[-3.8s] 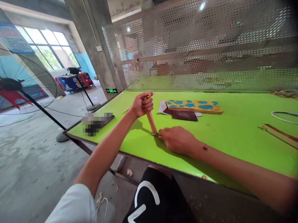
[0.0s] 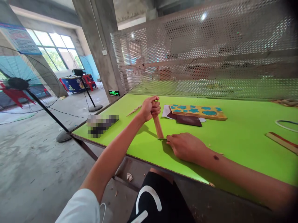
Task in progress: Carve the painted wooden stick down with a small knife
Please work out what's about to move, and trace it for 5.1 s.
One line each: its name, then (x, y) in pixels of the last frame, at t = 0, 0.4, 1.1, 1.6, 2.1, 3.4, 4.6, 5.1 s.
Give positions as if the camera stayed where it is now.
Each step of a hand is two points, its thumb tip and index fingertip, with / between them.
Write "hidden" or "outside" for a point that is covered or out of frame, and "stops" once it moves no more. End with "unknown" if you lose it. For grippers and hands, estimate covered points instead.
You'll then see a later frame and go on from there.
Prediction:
flat wooden stick: (156, 120) (156, 119) (155, 121) (156, 122) (161, 120) (157, 115) (169, 114) (171, 127)
small knife with dark red handle: (167, 140) (165, 137) (180, 136) (175, 140) (170, 143) (172, 144) (176, 137) (181, 128)
left hand: (159, 99)/(157, 99) (159, 98)/(158, 99) (156, 100)/(159, 97) (159, 97)/(164, 101) (168, 113)/(168, 111) (159, 110)/(162, 104) (169, 120)/(168, 116) (171, 128)/(173, 127)
right hand: (170, 142)/(171, 144) (167, 139)/(169, 140) (180, 139)/(185, 141) (177, 142)/(178, 144) (173, 145)/(174, 147) (174, 146)/(174, 146) (175, 140)/(178, 143) (180, 132)/(178, 123)

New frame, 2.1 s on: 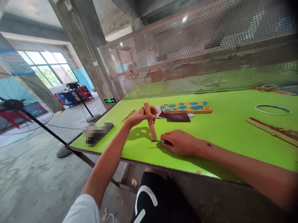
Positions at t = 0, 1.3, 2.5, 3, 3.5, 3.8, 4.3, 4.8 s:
flat wooden stick: (150, 121) (148, 117) (159, 115) (163, 127) (156, 134) (156, 134) (170, 106) (156, 113)
small knife with dark red handle: (162, 141) (164, 143) (167, 135) (172, 126) (171, 126) (170, 127) (185, 115) (172, 124)
left hand: (155, 114)/(157, 112) (149, 112)/(151, 107) (159, 120)/(158, 117) (161, 128)/(164, 126) (107, 132)/(102, 124) (111, 128)/(108, 121) (164, 93)/(164, 97) (154, 94)/(155, 97)
right hand: (165, 143)/(166, 145) (166, 144)/(167, 144) (166, 138)/(170, 140) (170, 130)/(168, 122) (170, 130)/(171, 128) (171, 130)/(172, 129) (175, 118)/(180, 121) (167, 127)/(169, 123)

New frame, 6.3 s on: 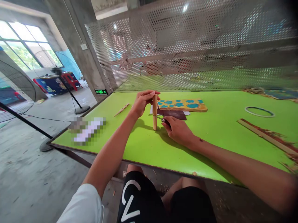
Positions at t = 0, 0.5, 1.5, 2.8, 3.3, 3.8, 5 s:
flat wooden stick: (155, 112) (155, 112) (151, 108) (158, 110) (159, 111) (168, 100) (160, 115)
small knife with dark red handle: (163, 120) (162, 122) (178, 110) (177, 111) (173, 111) (177, 109) (171, 112)
left hand: (156, 92)/(159, 94) (157, 93)/(158, 93) (159, 91)/(156, 97) (164, 96)/(160, 95) (162, 101)/(159, 100) (162, 111)/(160, 111) (165, 100)/(166, 96)
right hand: (163, 123)/(163, 121) (162, 126)/(163, 127) (173, 113)/(174, 114) (172, 113)/(175, 109) (171, 114)/(171, 112) (174, 112)/(175, 111) (171, 115)/(167, 113)

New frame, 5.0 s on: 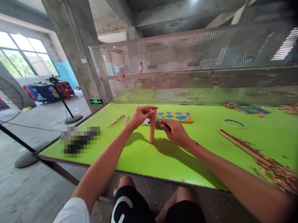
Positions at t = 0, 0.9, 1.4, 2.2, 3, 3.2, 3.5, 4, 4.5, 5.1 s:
small knife with dark red handle: (162, 123) (161, 122) (161, 123) (155, 132) (162, 121) (161, 120) (161, 121) (160, 125) (164, 121) (163, 120)
left hand: (156, 112)/(158, 109) (158, 116)/(159, 110) (159, 116)/(159, 110) (156, 113)/(157, 109) (160, 116)/(162, 110) (161, 116)/(162, 110) (161, 116)/(163, 110) (160, 118)/(162, 109) (162, 116)/(164, 109) (163, 115)/(164, 110)
right hand: (161, 126)/(159, 124) (160, 125)/(158, 124) (160, 126)/(156, 124) (155, 133)/(155, 134) (161, 123)/(161, 124) (161, 123)/(161, 124) (160, 124)/(160, 124) (159, 127)/(160, 129) (163, 123)/(164, 125) (163, 121)/(165, 123)

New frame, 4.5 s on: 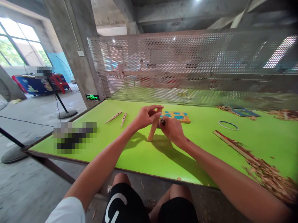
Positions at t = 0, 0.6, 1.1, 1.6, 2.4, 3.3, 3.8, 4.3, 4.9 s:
flat wooden stick: (154, 126) (154, 125) (154, 125) (155, 125) (150, 121) (152, 126) stops
left hand: (161, 114)/(163, 108) (162, 113)/(164, 109) (162, 114)/(164, 109) (163, 114)/(164, 109) (149, 106)/(149, 105) (165, 115)/(164, 109) stops

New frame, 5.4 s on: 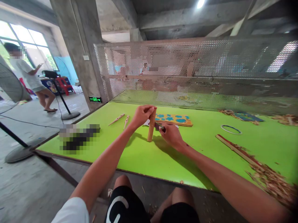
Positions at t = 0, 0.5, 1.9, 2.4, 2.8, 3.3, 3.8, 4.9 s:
flat wooden stick: (152, 125) (156, 126) (150, 118) (155, 127) stops
small knife with dark red handle: (162, 128) (169, 123) (160, 128) (160, 129) (160, 128) (161, 132) (161, 138) (161, 132)
left hand: (156, 108)/(157, 109) (159, 127)/(158, 125) (150, 114)/(144, 106) (160, 115)/(161, 110) (161, 116)/(163, 111) (161, 115)/(163, 112) (159, 115)/(160, 111) (162, 115)/(162, 111)
right hand: (162, 128)/(162, 130) (167, 122)/(168, 124) (160, 131)/(159, 129) (161, 130)/(162, 131) (162, 130)/(162, 130) (162, 133)/(163, 134) (162, 138)/(164, 139) (161, 134)/(163, 134)

